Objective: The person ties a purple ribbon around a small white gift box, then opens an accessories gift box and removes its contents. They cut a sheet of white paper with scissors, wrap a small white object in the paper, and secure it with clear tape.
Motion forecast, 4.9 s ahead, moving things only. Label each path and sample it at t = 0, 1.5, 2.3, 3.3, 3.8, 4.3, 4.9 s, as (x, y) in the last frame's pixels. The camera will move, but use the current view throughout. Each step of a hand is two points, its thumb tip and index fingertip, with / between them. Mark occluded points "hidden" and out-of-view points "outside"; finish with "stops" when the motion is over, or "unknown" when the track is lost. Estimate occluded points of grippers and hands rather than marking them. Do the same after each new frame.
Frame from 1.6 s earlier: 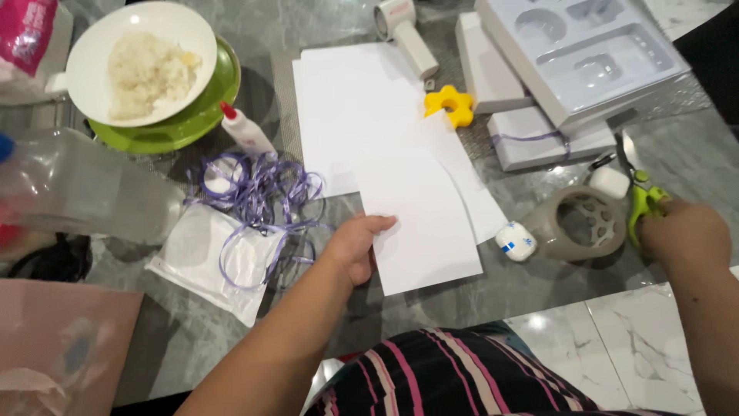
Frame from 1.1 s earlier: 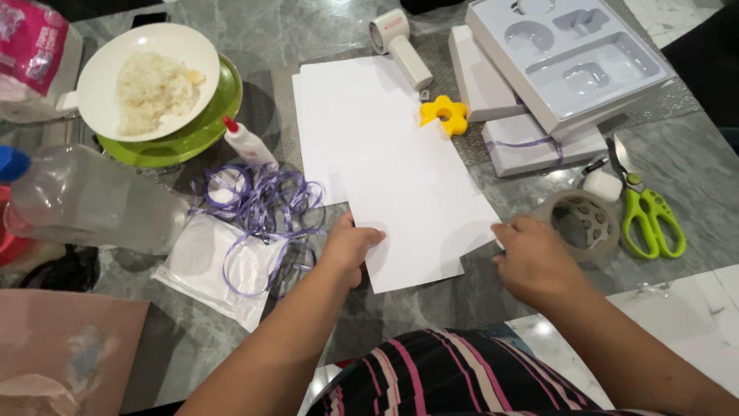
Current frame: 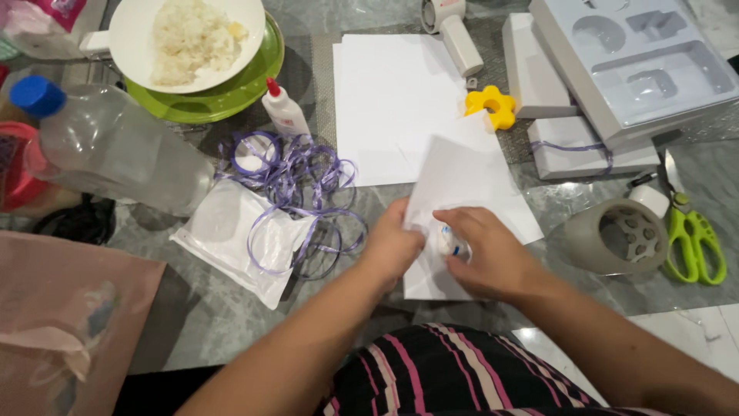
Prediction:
white wrapping paper piece: (445, 208) (441, 231) (454, 222) (450, 214) (451, 219) (450, 215) (455, 211)
small white object with blue markings: (448, 240) (448, 246) (451, 238) (466, 238) (458, 239) (460, 232) hidden
left hand: (420, 235)/(423, 203) (428, 255)/(402, 205) (428, 319)/(449, 241) (446, 269)/(434, 260) (435, 283)/(449, 230) (442, 247)/(442, 245) (446, 224)/(450, 188)
right hand: (451, 259)/(439, 213) (460, 267)/(460, 246) (464, 264)/(460, 234) (488, 285)/(483, 261) (488, 284)/(481, 266) (478, 244)/(479, 239) (469, 225)/(482, 208)

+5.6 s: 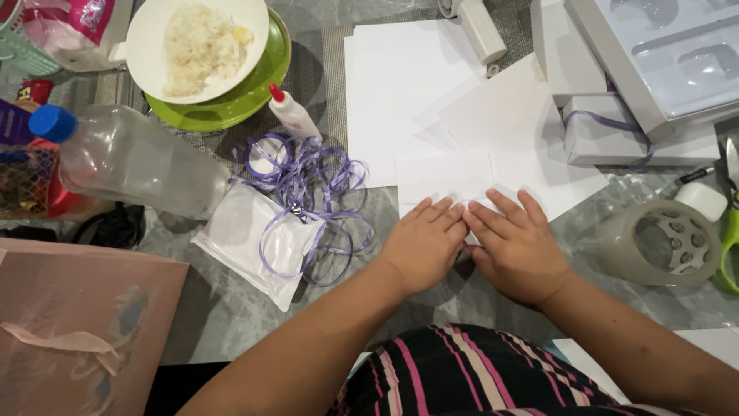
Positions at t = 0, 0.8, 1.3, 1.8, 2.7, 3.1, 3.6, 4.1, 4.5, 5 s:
white wrapping paper piece: (448, 194) (446, 195) (450, 202) (452, 204) (456, 218) (461, 205) (460, 202) (465, 208) (460, 209) (459, 203)
left hand: (459, 245)/(463, 220) (447, 247)/(458, 215) (448, 247)/(454, 221) (442, 244)/(453, 211) (434, 236)/(436, 207) (446, 204)/(433, 198) (438, 200)/(431, 183) (445, 224)/(458, 205) (446, 225)/(462, 192) (446, 227)/(454, 194)
right hand: (476, 250)/(466, 212) (469, 251)/(463, 217) (473, 253)/(461, 214) (472, 245)/(463, 203) (470, 239)/(469, 215) (479, 208)/(484, 194) (473, 196)/(485, 179) (471, 241)/(470, 204) (470, 232)/(467, 198) (463, 224)/(467, 191)

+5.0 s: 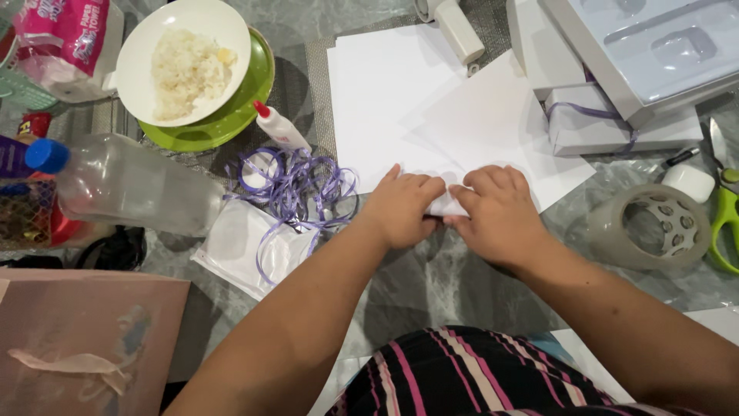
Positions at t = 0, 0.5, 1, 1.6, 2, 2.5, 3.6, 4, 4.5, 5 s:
white wrapping paper piece: (446, 201) (456, 179) (462, 182) (464, 189) (464, 198) (468, 217) (472, 214) (470, 221) (468, 226) (473, 229)
left hand: (436, 225)/(440, 192) (445, 191)/(437, 173) (456, 197)/(452, 175) (460, 197)/(450, 179) (464, 211)/(452, 199) (461, 231)/(453, 214) (461, 225)/(459, 212) (458, 230)/(454, 219) (453, 230)/(456, 221) (450, 238)/(457, 229)
right hand: (451, 222)/(453, 189) (460, 183)/(461, 166) (467, 198)/(463, 169) (471, 205)/(464, 179) (479, 210)/(471, 196) (473, 231)/(479, 215) (475, 228)/(478, 214) (477, 232)/(476, 217) (482, 234)/(475, 224) (482, 237)/(475, 215)

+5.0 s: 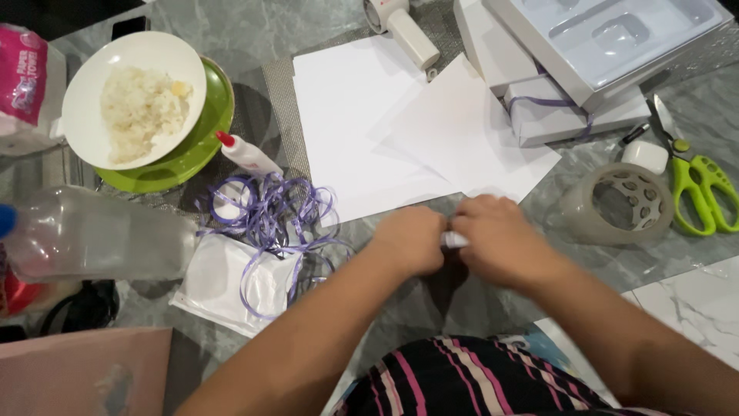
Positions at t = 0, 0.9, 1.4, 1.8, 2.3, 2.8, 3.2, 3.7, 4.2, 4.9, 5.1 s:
white wrapping paper piece: (453, 239) (514, 188) (499, 193) (509, 201) (493, 202) (478, 201) (472, 202) (507, 221) (501, 228) stops
roll of clear tape: (614, 205) (577, 170) (552, 197) (557, 199) (536, 220) (514, 212) (508, 210) (493, 187) (495, 191) stops
left hand: (432, 251)/(438, 240) (516, 208)/(529, 183) (502, 201)/(516, 180) (514, 214)/(525, 188) (496, 204)/(508, 188) (477, 199)/(498, 188) (471, 204)/(488, 194) (500, 251)/(497, 230) (490, 256)/(492, 234) stops
right hand: (462, 246)/(453, 226) (584, 200)/(587, 135) (590, 201)/(581, 171) (588, 192)/(586, 190) (561, 218)/(558, 181) (519, 235)/(516, 214) (517, 211)/(521, 208) (518, 179)/(516, 172) (515, 195)/(521, 181) (517, 174)/(521, 187) (530, 176)/(525, 181)

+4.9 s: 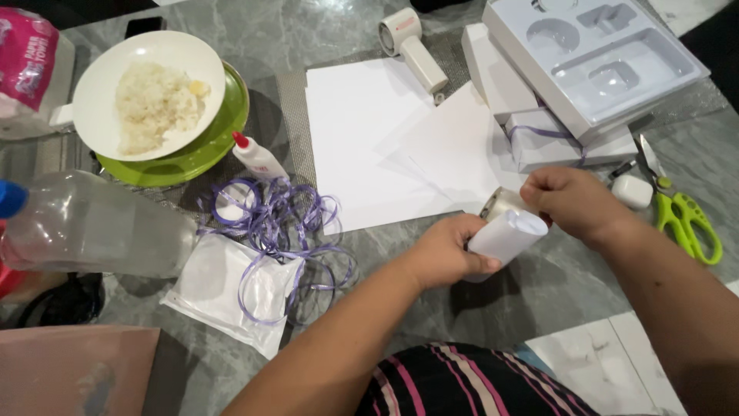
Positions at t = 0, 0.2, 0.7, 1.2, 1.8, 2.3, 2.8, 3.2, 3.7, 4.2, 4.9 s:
green-handled scissors: (674, 207) (674, 207) (674, 207) (674, 207) (674, 207) (674, 207) (674, 207) (660, 192) (693, 188) (592, 209) (566, 204)
white wrapping paper piece: (506, 237) (506, 241) (494, 254) (488, 259) (497, 261) (512, 228) (528, 208) (484, 189) (455, 174) (453, 184) (469, 180)
roll of clear tape: (503, 206) (506, 208) (498, 217) (491, 220) (497, 221) (506, 267) (512, 244) (469, 237) (465, 218) (472, 220) (480, 225)
left hand: (495, 267)/(496, 247) (492, 271)/(496, 249) (485, 280)/(488, 257) (477, 286)/(480, 264) (487, 287)/(491, 266) (493, 255)/(507, 226) (515, 237)/(520, 213) (480, 220)/(475, 196) (460, 191)/(455, 174) (458, 194)/(458, 174) (464, 201)/(468, 181)
right hand: (521, 191)/(523, 204) (533, 194)/(528, 199) (512, 207)/(514, 203) (509, 228)/(517, 222) (518, 195)/(517, 196) (523, 216)/(519, 202) (536, 184)/(532, 164) (658, 210)/(671, 209) (681, 205)/(686, 188) (602, 257)/(590, 184) (580, 252)/(553, 171)

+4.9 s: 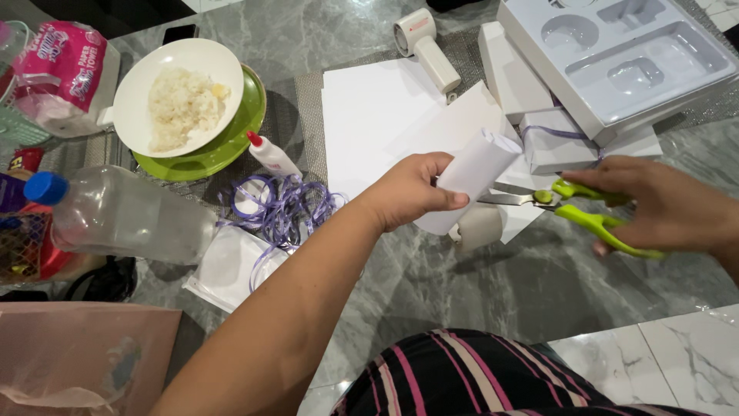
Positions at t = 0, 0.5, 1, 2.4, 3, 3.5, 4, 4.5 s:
green-handled scissors: (568, 206) (567, 193) (564, 197) (594, 198) (711, 211) (708, 178) stops
white wrapping paper piece: (469, 180) (473, 190) (472, 193) (448, 187) (446, 179) (439, 182) (432, 188) (417, 189)
roll of clear tape: (478, 225) (472, 231) (472, 234) (477, 217) (477, 217) (477, 217) (469, 221) (552, 209)
left hand: (463, 201)/(470, 182) (462, 215)/(473, 192) (459, 219)/(471, 196) (445, 205)/(456, 188) (445, 197)/(456, 178) (441, 191)/(451, 174) (434, 198)/(442, 180) (413, 191)/(439, 171)
right hand: (587, 256)/(561, 172) (592, 234)/(563, 153) (582, 221)/(559, 166) (595, 230)/(610, 201) (702, 213)/(732, 210) (541, 206)/(549, 176) (456, 207)/(473, 170) (523, 204)/(552, 147)

